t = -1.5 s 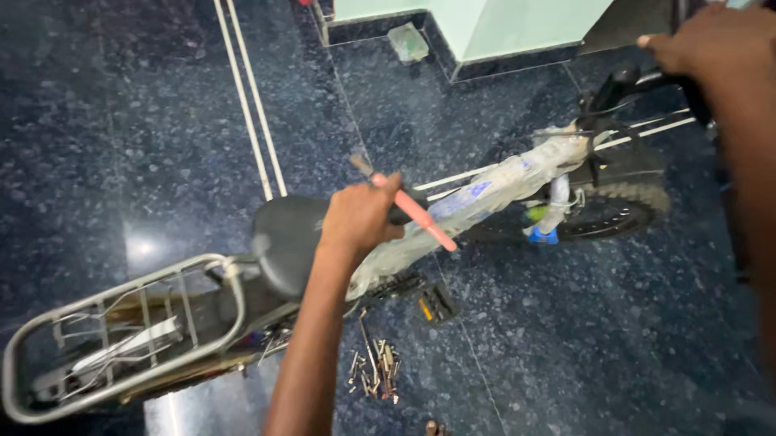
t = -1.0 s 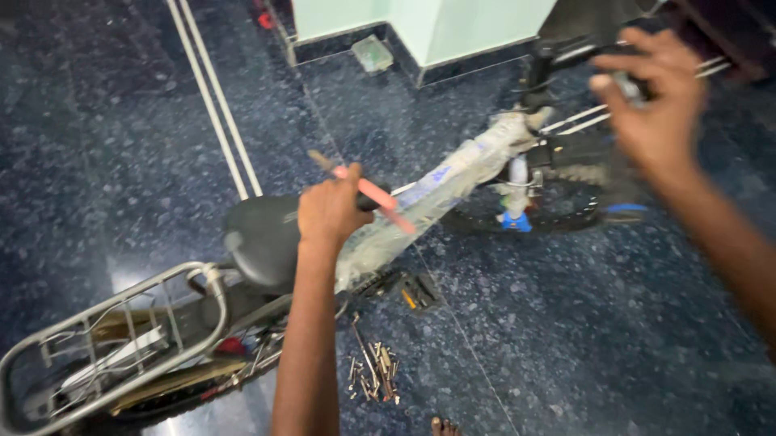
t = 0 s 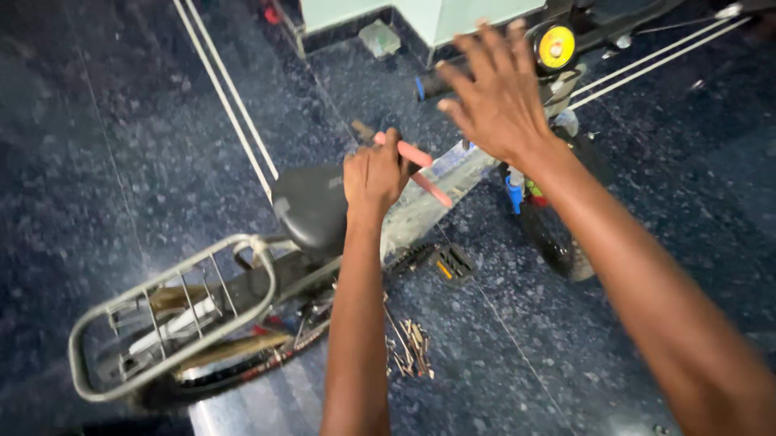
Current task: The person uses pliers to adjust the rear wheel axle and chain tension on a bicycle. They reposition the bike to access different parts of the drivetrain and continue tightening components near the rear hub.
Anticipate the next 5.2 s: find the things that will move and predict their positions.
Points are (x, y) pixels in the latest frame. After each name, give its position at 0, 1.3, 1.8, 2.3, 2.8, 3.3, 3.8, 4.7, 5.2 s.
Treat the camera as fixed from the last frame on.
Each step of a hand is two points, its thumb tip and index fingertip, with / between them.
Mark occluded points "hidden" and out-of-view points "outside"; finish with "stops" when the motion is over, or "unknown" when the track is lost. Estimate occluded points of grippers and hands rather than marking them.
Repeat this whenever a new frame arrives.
silver fat-tire bicycle: (388, 236) (378, 246) (386, 261) (402, 254) (401, 251) (380, 215) (380, 215) (420, 172) (422, 162)
pink-handled pliers: (400, 154) (260, 155) (161, 265) (296, 339) (388, 379) (380, 352) (379, 337) (430, 376) (430, 376)
left hand: (413, 154)/(397, 145) (296, 142)/(279, 138) (184, 274)/(208, 259) (330, 367)/(301, 316) (403, 407)/(399, 402) (382, 381)/(387, 370) (380, 352)/(382, 345) (377, 300)/(372, 288) (380, 276)/(364, 264)
right hand: (444, 105)/(446, 70) (411, 186)/(388, 142) (430, 191)/(399, 147) (419, 212)/(377, 185) (414, 218)/(376, 183) (445, 225)/(449, 204) (465, 239)/(463, 231) (471, 208)/(477, 197) (515, 171)/(504, 166)

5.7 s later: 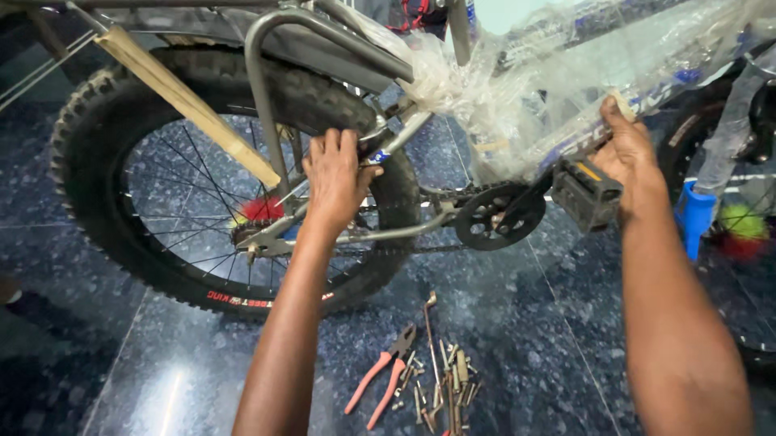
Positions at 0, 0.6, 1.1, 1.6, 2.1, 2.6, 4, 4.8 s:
silver fat-tire bicycle: (467, 97) (467, 99) (474, 104) (467, 97) (462, 102) (451, 108) (368, 108) (368, 108)
pink-handled pliers: (388, 369) (388, 369) (388, 369) (388, 369) (388, 369) (388, 369) (407, 337) (236, 325)
left hand: (379, 171)/(356, 142) (372, 176)/(353, 135) (365, 176)/(346, 128) (348, 177)/(334, 128) (348, 175)/(328, 130) (354, 181)/(339, 146) (431, 283)/(433, 280) (368, 308)/(375, 289)
right hand: (606, 98)/(599, 94) (611, 105)/(618, 96) (622, 125)/(632, 113) (627, 123)/(657, 119) (603, 152)/(626, 154) (589, 194)/(578, 193) (426, 335)/(424, 339) (399, 258)/(395, 256)

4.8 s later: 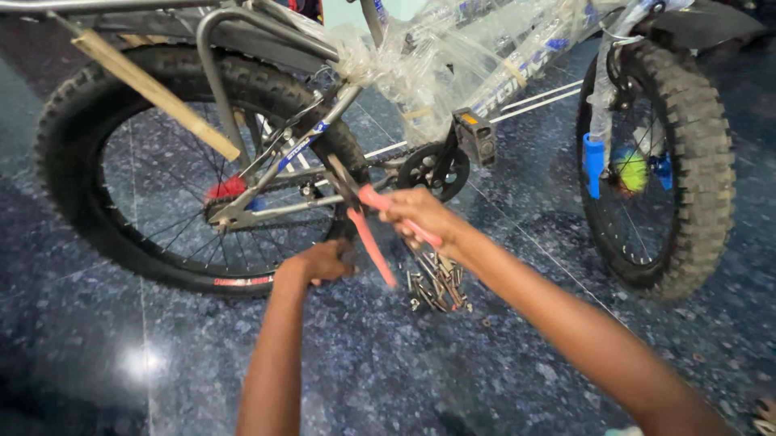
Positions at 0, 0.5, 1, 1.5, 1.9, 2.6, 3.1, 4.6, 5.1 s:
pink-handled pliers: (367, 212) (300, 186) (286, 183) (281, 186) (282, 185) (284, 181) (270, 177) (255, 189) (247, 193)
left hand: (351, 271)/(350, 256) (290, 213)/(304, 210) (283, 198)/(305, 210) (283, 193)/(301, 206) (293, 196)/(302, 179) (297, 200)/(303, 175) (285, 184)/(303, 173) (236, 176)/(288, 172) (257, 184)/(297, 171)
right hand: (381, 207)/(373, 210) (330, 182)/(319, 174) (327, 186)/(315, 182) (305, 214)/(305, 192) (326, 181)/(310, 189) (329, 181)/(327, 194) (313, 173)/(304, 180) (293, 167)/(262, 184) (294, 172)/(270, 188)

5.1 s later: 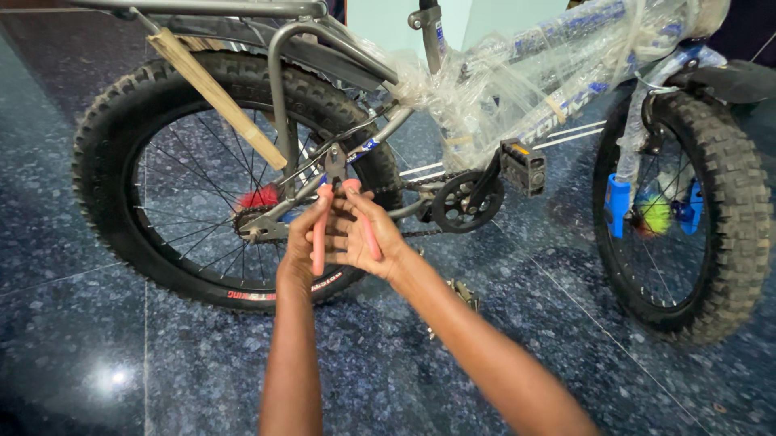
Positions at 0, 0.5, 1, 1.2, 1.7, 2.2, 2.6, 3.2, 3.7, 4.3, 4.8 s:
pink-handled pliers: (338, 200) (337, 202) (328, 205) (328, 209) (338, 207) (323, 195) (322, 188) (328, 190) (323, 200) (314, 199) (320, 192)
left hand: (321, 195)/(354, 188) (325, 196)/(339, 198) (307, 193)/(324, 195) (308, 194)/(323, 199) (326, 189)/(345, 199) (316, 175)/(345, 186) (304, 166)/(328, 176) (321, 175)/(331, 185) (315, 179)/(321, 184) (300, 198)/(312, 191) (291, 206)/(324, 175)
right hand: (354, 189)/(327, 202) (350, 192)/(323, 201) (352, 204)/(330, 206) (359, 206)/(335, 210) (356, 205)/(347, 205) (271, 246)/(322, 177) (286, 242)/(322, 173) (286, 232)/(319, 187) (296, 259)/(325, 188) (270, 254)/(304, 191) (275, 252)/(308, 193)

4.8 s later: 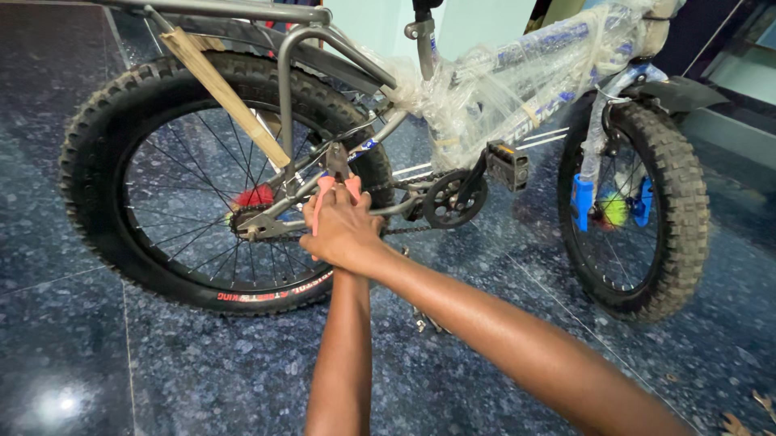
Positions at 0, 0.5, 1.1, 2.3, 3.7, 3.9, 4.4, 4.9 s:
pink-handled pliers: (338, 191) (338, 194) (340, 189) (348, 190) (360, 209) (362, 217) (333, 269) (317, 263)
left hand: (303, 206)/(336, 177) (307, 204)/(333, 178) (316, 197)/(338, 179) (331, 199)/(338, 187) (353, 203)/(347, 201) (359, 222)/(321, 213) (347, 284)/(338, 282) (337, 275)/(323, 280)
right hand: (305, 248)/(332, 191) (311, 251)/(333, 200) (320, 252)/(344, 201) (333, 251)/(345, 210) (385, 210)/(400, 212) (389, 210)/(389, 221) (357, 260)/(355, 269) (344, 255)/(343, 260)

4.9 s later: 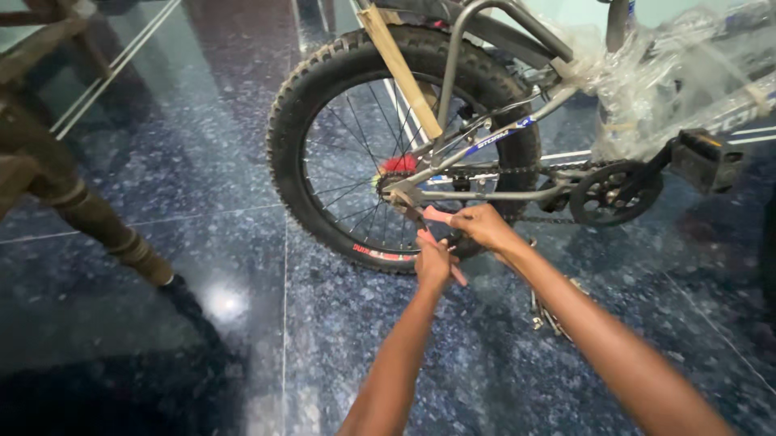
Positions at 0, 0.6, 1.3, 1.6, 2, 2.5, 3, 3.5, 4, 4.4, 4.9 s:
pink-handled pliers: (428, 225) (431, 226) (445, 224) (445, 221) (439, 226) (434, 228) (433, 235) (443, 217) (446, 222) (442, 221) (427, 236)
left hand: (445, 241)/(431, 243) (444, 241)/(430, 242) (446, 217)/(454, 229) (458, 206)/(457, 223) (458, 207)/(442, 237) (455, 211)/(431, 239) (461, 224)/(419, 250) (459, 199)/(445, 227) (468, 206)/(444, 238) (465, 205)/(429, 238) (452, 240)/(412, 240)
right hand: (454, 223)/(453, 227) (455, 222)/(453, 226) (465, 216)/(467, 216) (466, 214)/(467, 212) (463, 221)/(464, 217) (462, 224)/(464, 224) (461, 239)/(460, 238) (466, 208)/(466, 202) (472, 216)/(472, 213) (469, 215)/(470, 210) (450, 251)/(443, 250)

